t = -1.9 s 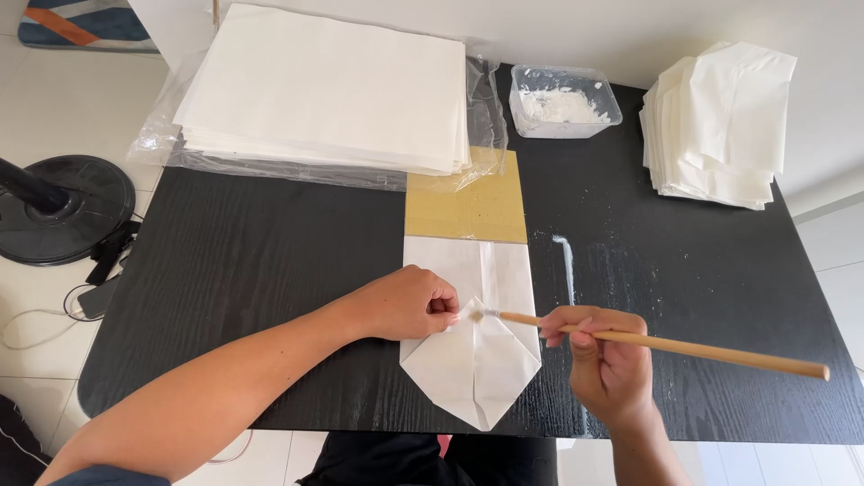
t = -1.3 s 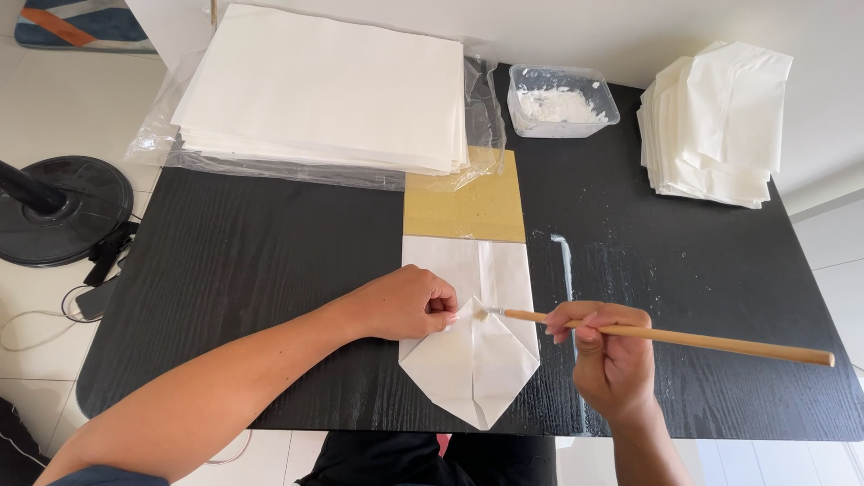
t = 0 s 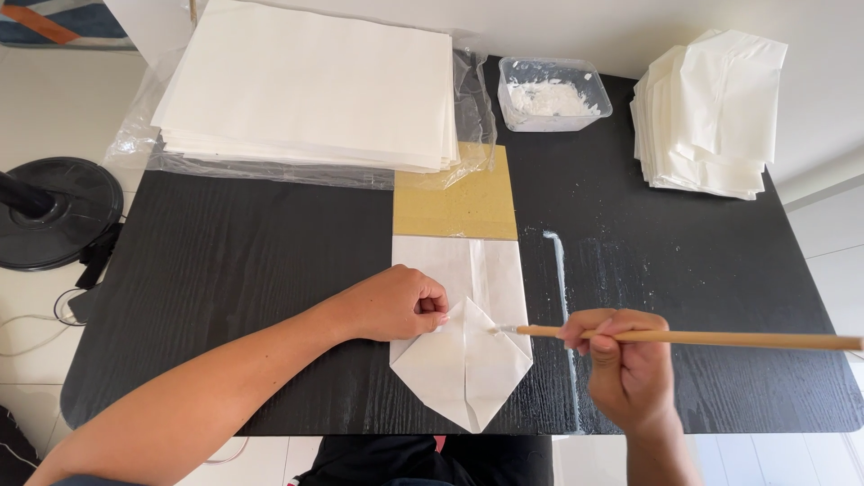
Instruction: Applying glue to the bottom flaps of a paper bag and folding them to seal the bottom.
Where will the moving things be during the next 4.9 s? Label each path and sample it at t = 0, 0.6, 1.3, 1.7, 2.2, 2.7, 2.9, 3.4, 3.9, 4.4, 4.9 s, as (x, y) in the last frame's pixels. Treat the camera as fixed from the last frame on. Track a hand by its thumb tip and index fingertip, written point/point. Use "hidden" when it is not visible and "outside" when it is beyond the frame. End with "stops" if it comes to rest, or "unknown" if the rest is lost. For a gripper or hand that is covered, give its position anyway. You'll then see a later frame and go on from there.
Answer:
wooden-handled glue brush: (678, 337) (664, 335) (660, 326) (610, 316) (658, 346) (649, 361) (654, 367) (663, 377) (633, 385) (610, 376) (599, 365)
left hand: (442, 320)/(438, 329) (442, 321)/(435, 329) (441, 327)/(436, 331) (441, 328)/(434, 334) (440, 326)/(432, 334) (441, 327)/(430, 335) (441, 326)/(437, 331) (440, 326)/(436, 334) (441, 326)/(435, 332) (428, 340)/(417, 338) (430, 343)/(415, 337)
right hand: (602, 335)/(605, 333) (571, 347)/(588, 326) (569, 337)/(590, 312) (522, 321)/(539, 307) (558, 350)/(568, 344) (547, 349)/(538, 329) (558, 362)/(571, 350) (566, 364)/(567, 349) (542, 366)/(546, 353) (528, 369)/(548, 348) (514, 360)/(521, 360)

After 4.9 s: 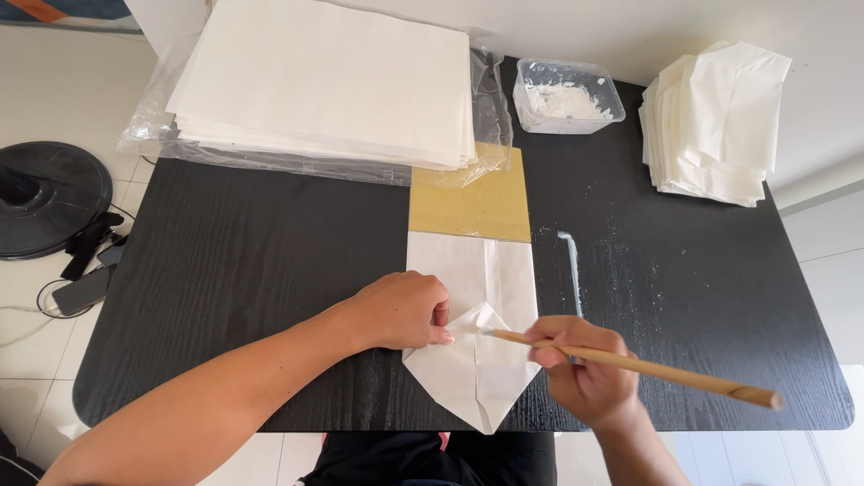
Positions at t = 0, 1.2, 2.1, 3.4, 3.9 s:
wooden-handled glue brush: (626, 363) (625, 383) (682, 402) (641, 380) (645, 376)
left hand: (448, 340)/(433, 334) (448, 341)/(432, 333) (437, 354)/(437, 331) (448, 355)/(478, 314) (448, 355)/(479, 313)
right hand: (543, 358)/(544, 358) (546, 368)/(553, 361) (664, 416)/(682, 387) (549, 362)/(565, 356) (548, 354)/(570, 346)

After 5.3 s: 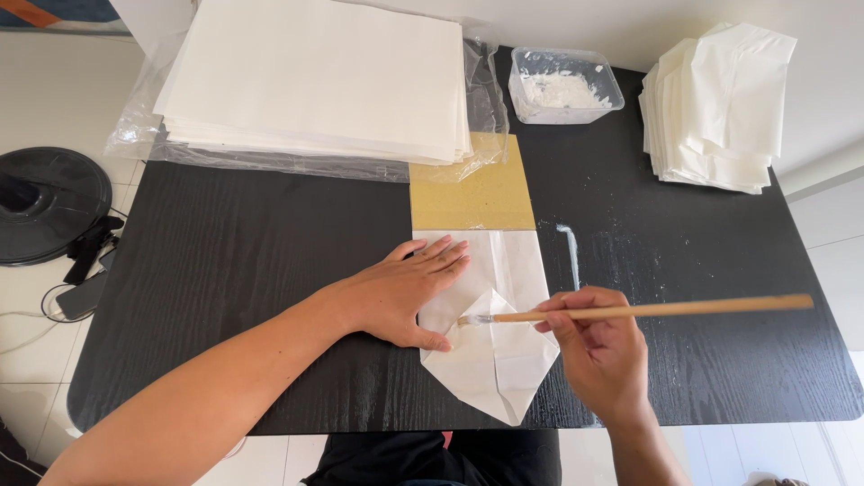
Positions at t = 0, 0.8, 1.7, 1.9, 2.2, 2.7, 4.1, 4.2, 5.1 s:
wooden-handled glue brush: (635, 311) (664, 308) (645, 346) (662, 345) (680, 344) (681, 343) (687, 323) (686, 323) (696, 319)
left hand: (451, 349)/(468, 257) (449, 349)/(471, 269) (449, 348)/(475, 312) stops
right hand: (552, 314)/(566, 304) (589, 311)/(603, 300) (555, 338)/(572, 331) (569, 330)/(586, 324) (596, 333)/(611, 327) (601, 326)/(618, 323) (599, 311)/(620, 309) (608, 313)/(627, 312) (611, 302)/(632, 302)

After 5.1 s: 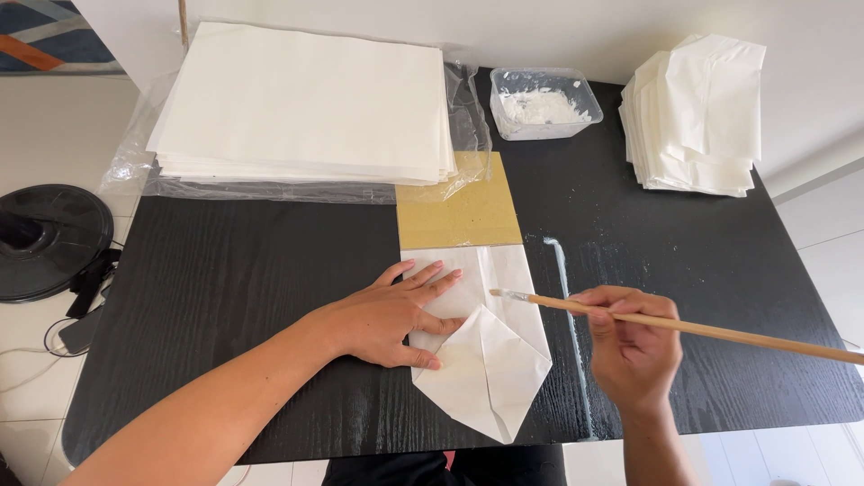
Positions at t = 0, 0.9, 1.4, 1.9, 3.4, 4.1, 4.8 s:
wooden-handled glue brush: (678, 325) (637, 311) (630, 273) (637, 283) (691, 334) (680, 324) (678, 306)
right hand: (595, 312)/(615, 311) (570, 319)/(580, 317) (585, 282)/(595, 279) (577, 297)/(588, 294) (615, 334)/(631, 332) (592, 327)/(606, 323) (606, 303)/(622, 305)

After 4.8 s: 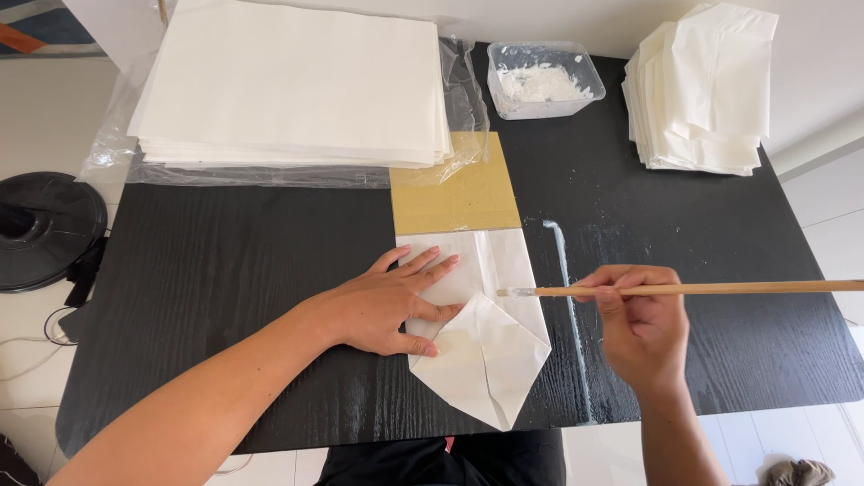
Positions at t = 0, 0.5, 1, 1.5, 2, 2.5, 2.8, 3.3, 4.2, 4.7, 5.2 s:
wooden-handled glue brush: (680, 289) (647, 293) (665, 285) (669, 289) (646, 311) (639, 317) (680, 301) (665, 315) (724, 240) (614, 96) (593, 115)
right hand: (607, 287)/(622, 288) (572, 305)/(586, 302) (580, 288)/(597, 288) (602, 288)/(616, 287) (561, 315)/(574, 315) (563, 324)/(576, 320) (607, 294)/(625, 294) (584, 317)/(595, 320) (710, 229)/(736, 236) (565, 85)/(587, 95) (564, 157)/(624, 137)

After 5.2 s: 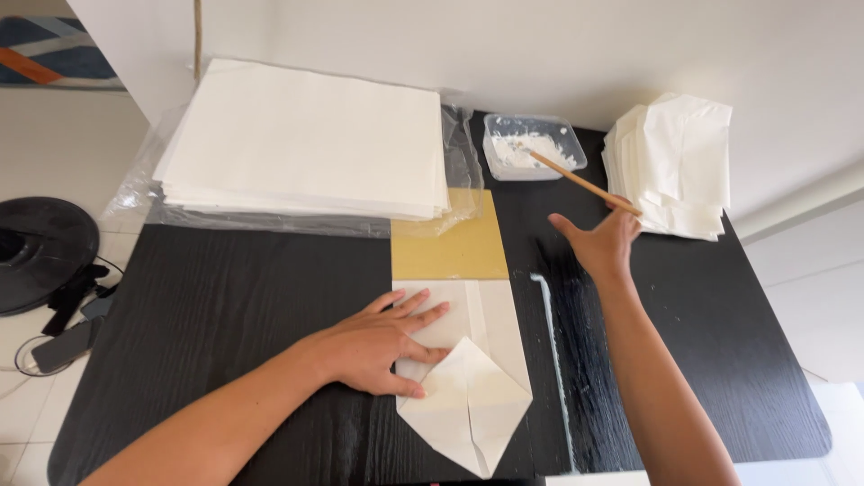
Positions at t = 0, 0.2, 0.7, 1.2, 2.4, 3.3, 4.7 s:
left hand: (422, 393)/(452, 358) (424, 401)/(445, 360) (429, 398)/(443, 370) (437, 401)/(464, 376) (468, 428)/(476, 377) (468, 437)/(468, 361) (467, 395)/(450, 350)
right hand: (554, 216)/(608, 201) (549, 310)/(554, 295) (499, 391)/(495, 367) (497, 393)/(486, 381) (485, 436)/(468, 402) (494, 429)/(479, 400) (609, 210)/(620, 171)

